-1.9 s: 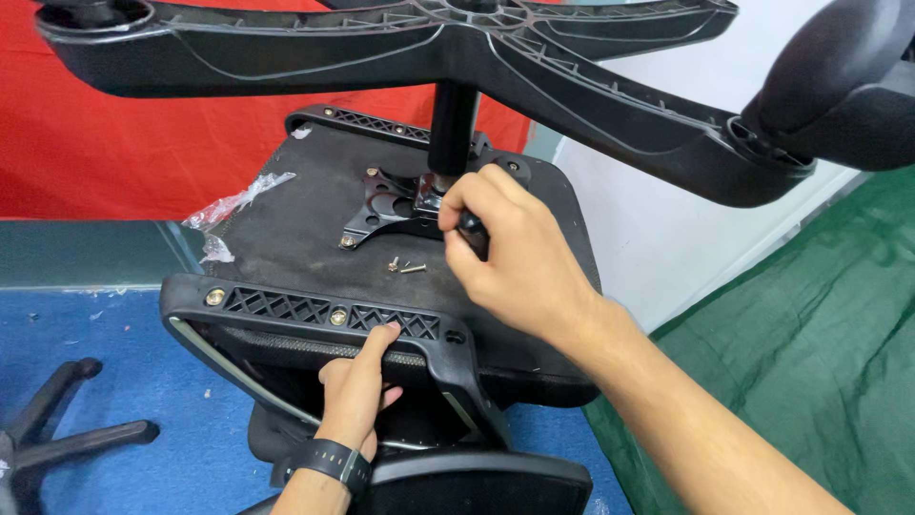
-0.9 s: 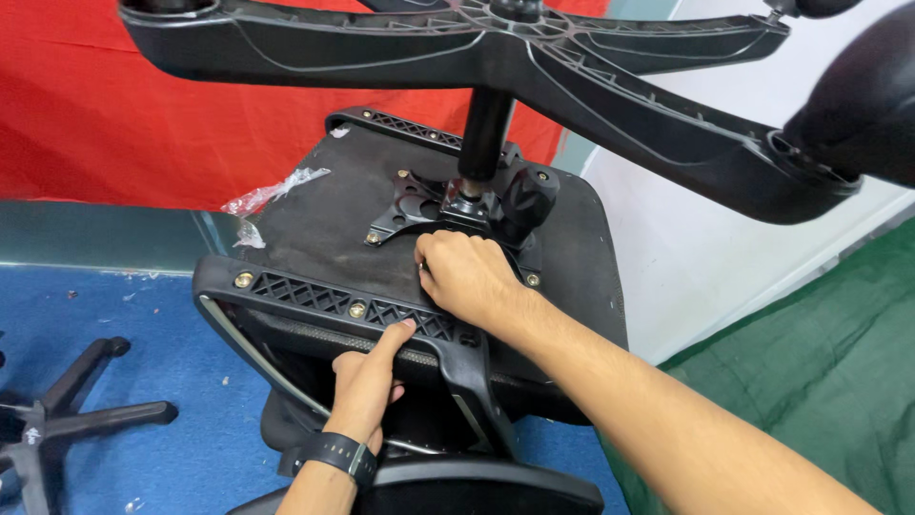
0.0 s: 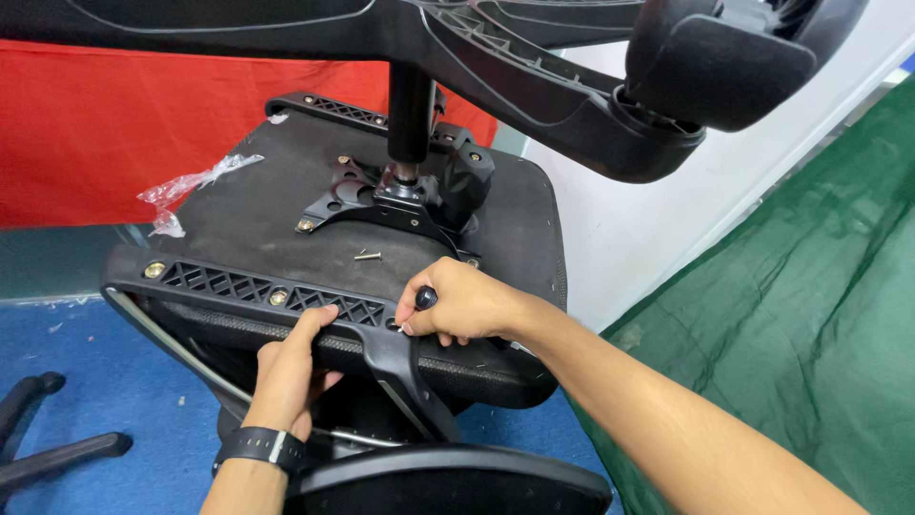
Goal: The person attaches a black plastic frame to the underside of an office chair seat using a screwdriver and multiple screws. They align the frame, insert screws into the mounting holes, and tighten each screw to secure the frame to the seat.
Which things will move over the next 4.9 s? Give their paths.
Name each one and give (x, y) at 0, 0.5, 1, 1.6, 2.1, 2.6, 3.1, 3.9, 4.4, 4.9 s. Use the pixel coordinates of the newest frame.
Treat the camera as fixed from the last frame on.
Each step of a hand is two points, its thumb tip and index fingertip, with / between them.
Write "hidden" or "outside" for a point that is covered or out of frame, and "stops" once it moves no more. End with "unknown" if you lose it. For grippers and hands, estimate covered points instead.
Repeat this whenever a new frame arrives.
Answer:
black-handled screwdriver: (436, 302) (426, 300) (441, 304) (443, 298) (454, 313) (459, 322) (470, 310) (457, 308) (462, 314) (459, 302)
metal screw: (402, 328) hidden hidden hidden (398, 318) (397, 317) (412, 293) (399, 316) stops
left hand: (328, 311)/(340, 327) (375, 313)/(387, 323) (387, 320)/(401, 327) (391, 320)/(404, 329) (381, 319)/(393, 326) (381, 316)/(392, 319) (380, 316)/(382, 312) (384, 315)/(360, 311) (386, 315)/(368, 317) (384, 317)/(368, 316)
right hand: (408, 331)/(406, 327) (401, 330)/(403, 328) (408, 333)/(410, 329) (413, 326)/(412, 318) (404, 317)/(406, 318) (403, 314)/(405, 317) (420, 294)/(418, 297) (406, 311)/(403, 316) (410, 318)/(409, 314) (407, 299)/(413, 278)

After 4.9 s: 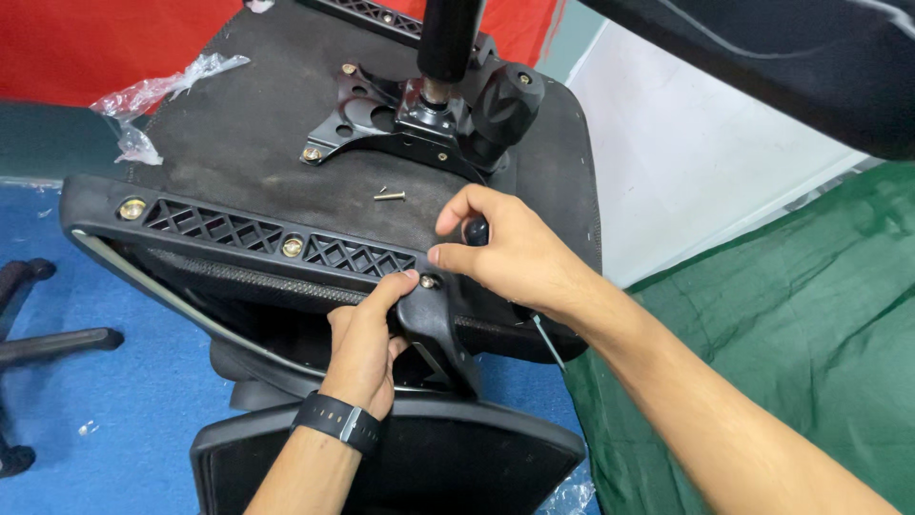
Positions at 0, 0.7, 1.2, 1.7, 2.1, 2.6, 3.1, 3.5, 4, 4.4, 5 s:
black-handled screwdriver: (500, 269) (489, 196) (485, 192) (487, 189) (484, 178) (480, 178) (497, 174) (511, 171) (499, 185) (492, 176) (471, 188)
left hand: (408, 278)/(385, 270) (402, 274)/(399, 274) (400, 275)/(399, 280) (400, 275)/(389, 281) (401, 277)/(361, 274) (402, 276)/(360, 273) (402, 278)/(369, 281) (401, 276)/(372, 282) (402, 281)/(373, 279) (399, 275)/(366, 278) (410, 276)/(379, 283)
right hand: (438, 260)/(447, 235) (461, 186)/(487, 153) (455, 180)/(483, 148) (449, 173)/(483, 136) (481, 168)/(470, 93) (468, 141)/(484, 96) (481, 165)/(492, 106) (504, 166)/(521, 121) (460, 172)/(501, 133) (473, 146)/(496, 105) (425, 155)/(470, 132)

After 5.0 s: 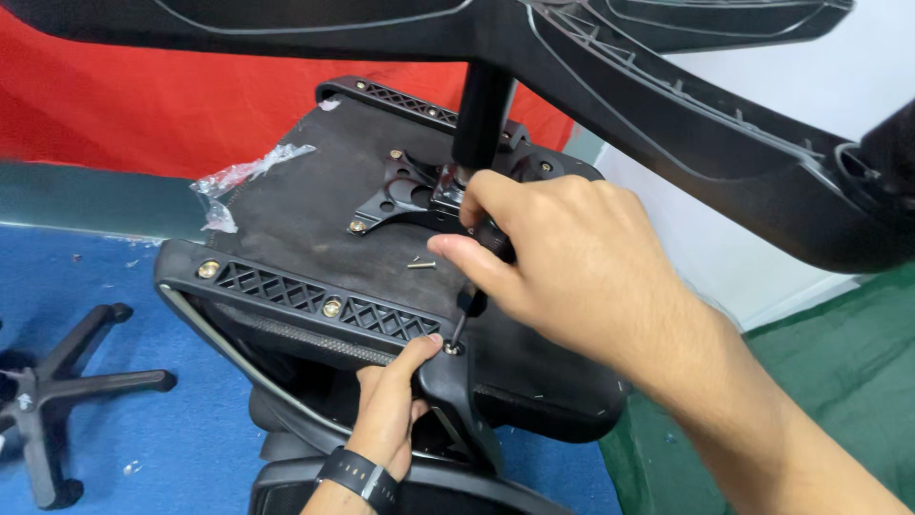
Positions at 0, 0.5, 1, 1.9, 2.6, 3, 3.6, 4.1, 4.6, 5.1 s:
black-handled screwdriver: (482, 265) (468, 270) (484, 258) (487, 257) (501, 269) (505, 272) (488, 258) (460, 276) (478, 261) (464, 250)
metal screw: (452, 348) (434, 353) (433, 352) (431, 350) (455, 352) (465, 351) (432, 339) (430, 354) (432, 351) (418, 342)
black plastic armrest frame: (329, 308) (332, 310) (332, 307) (325, 304) (317, 302) (322, 304) (323, 298) (329, 293) (322, 294) (304, 270)
left hand: (433, 335)/(405, 339) (431, 337)/(414, 357) (433, 334)/(418, 357) (425, 333)/(431, 353) (420, 336)/(426, 342) (423, 335)/(409, 339) (419, 331)/(387, 318) (423, 330)/(393, 321) (415, 331)/(397, 317) (384, 312)/(388, 316)
right hand: (444, 239)/(482, 218) (431, 261)/(454, 237) (469, 235)/(489, 213) (475, 220)/(487, 203) (466, 243)/(499, 221) (491, 249)/(499, 217) (465, 232)/(480, 222) (444, 262)/(446, 239) (477, 238)/(478, 203) (462, 226)/(474, 192)

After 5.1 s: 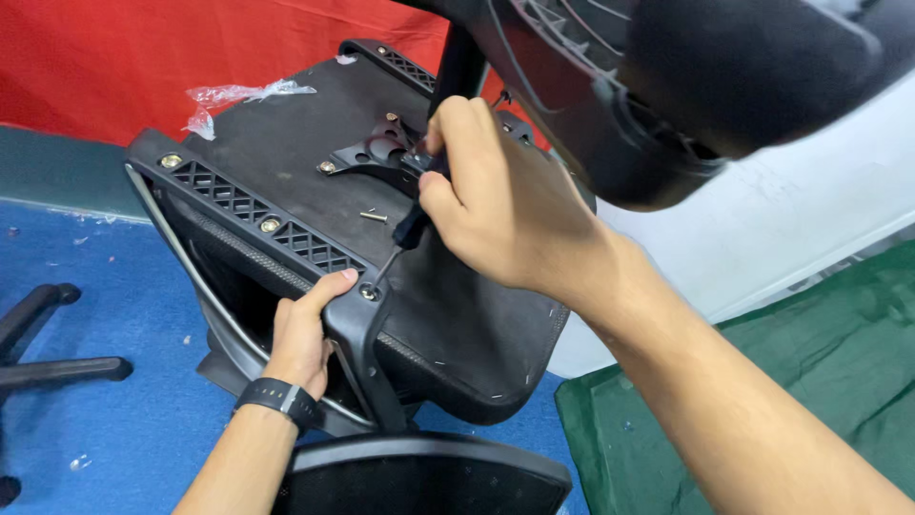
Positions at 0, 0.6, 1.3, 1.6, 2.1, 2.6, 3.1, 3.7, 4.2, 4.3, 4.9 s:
black-handled screwdriver: (423, 205) (367, 218) (368, 223) (382, 229) (439, 262) (463, 249) (450, 230) (452, 229) (455, 226) stops
metal screw: (369, 292) (362, 302) (362, 305) (371, 316) (399, 342) (433, 334) (434, 329) (430, 328) stops
black plastic armrest frame: (267, 226) (274, 208) (276, 203) (279, 213) (276, 247) (304, 267) (310, 273) stops
black office chair: (389, 193) (434, 228) (450, 231) (450, 231) (428, 239) (417, 224) (411, 222) (402, 212) stops
left hand: (347, 277)/(352, 284) (326, 263)/(345, 268) (326, 264)/(345, 268) (333, 271)/(349, 272) (348, 293)/(343, 298) (399, 297)/(361, 326) (413, 303)/(374, 328) (416, 304)/(379, 328) (421, 300)/(395, 320) (420, 303)/(389, 314) (420, 305)/(382, 306)
right hand: (422, 179)/(438, 148) (353, 191)/(371, 154) (328, 170)/(363, 148) (378, 189)/(397, 148) (428, 254)/(449, 220) (436, 222)/(483, 200) (429, 199)/(451, 176) (426, 186)/(437, 198) (436, 120)/(455, 180) (438, 111)/(459, 174) (454, 122)/(442, 183)

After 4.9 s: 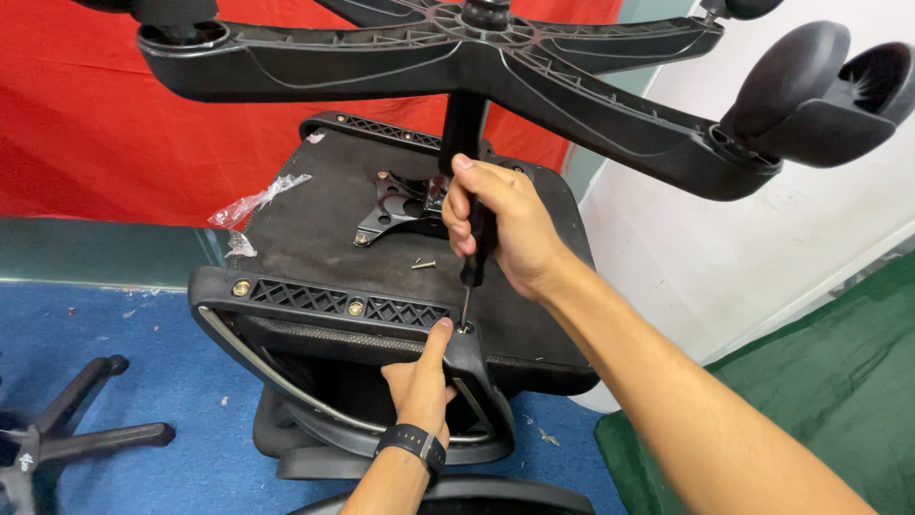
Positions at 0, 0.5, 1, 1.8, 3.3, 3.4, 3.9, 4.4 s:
black-handled screwdriver: (478, 243) (477, 238) (490, 248) (488, 243) (458, 244) (463, 244) (471, 259) (487, 259)
right hand: (462, 159)/(459, 210) (449, 181)/(459, 214) (494, 161)/(496, 209) (481, 177)/(474, 229) (421, 163)/(443, 211) (427, 145)/(456, 197) (480, 156)/(469, 221) (485, 159)/(478, 210)

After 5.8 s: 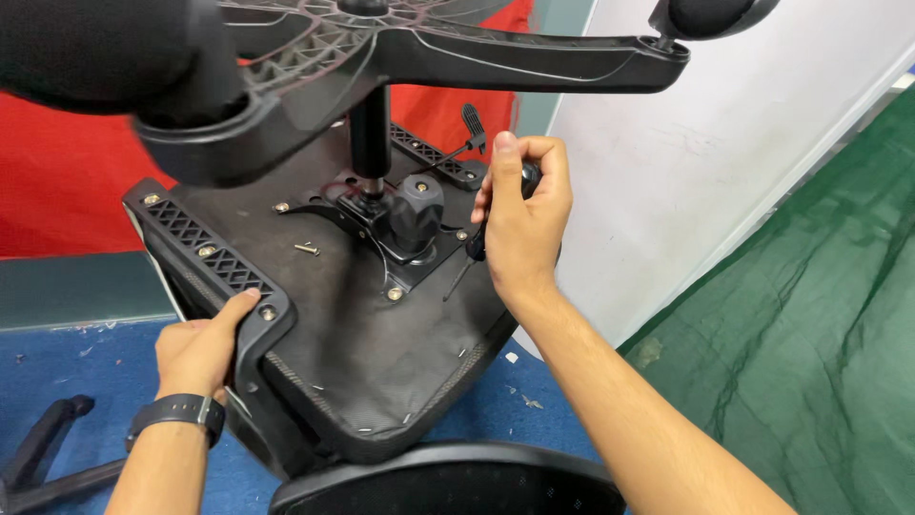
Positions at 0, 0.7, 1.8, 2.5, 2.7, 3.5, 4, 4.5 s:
black-handled screwdriver: (493, 222) (339, 190) (318, 188) (289, 191) (284, 195) (281, 198) (283, 197) (323, 208)
metal screw: (267, 313) (199, 270) stops
black plastic armrest frame: (207, 255) (183, 209) stops
black office chair: (357, 243) (331, 231) (323, 216) stops
left hand: (254, 298)/(241, 328) (314, 300)/(316, 283) (318, 299)/(319, 284) (317, 297)/(318, 283) (317, 297)/(319, 285) (328, 293)/(323, 290) stops
right hand: (503, 143)/(504, 162) (315, 180)/(328, 147) (314, 194)/(304, 157) (283, 193)/(272, 157) (278, 206)/(269, 172) (286, 209)/(269, 180) (285, 205)/(275, 175) (295, 169)/(344, 153)

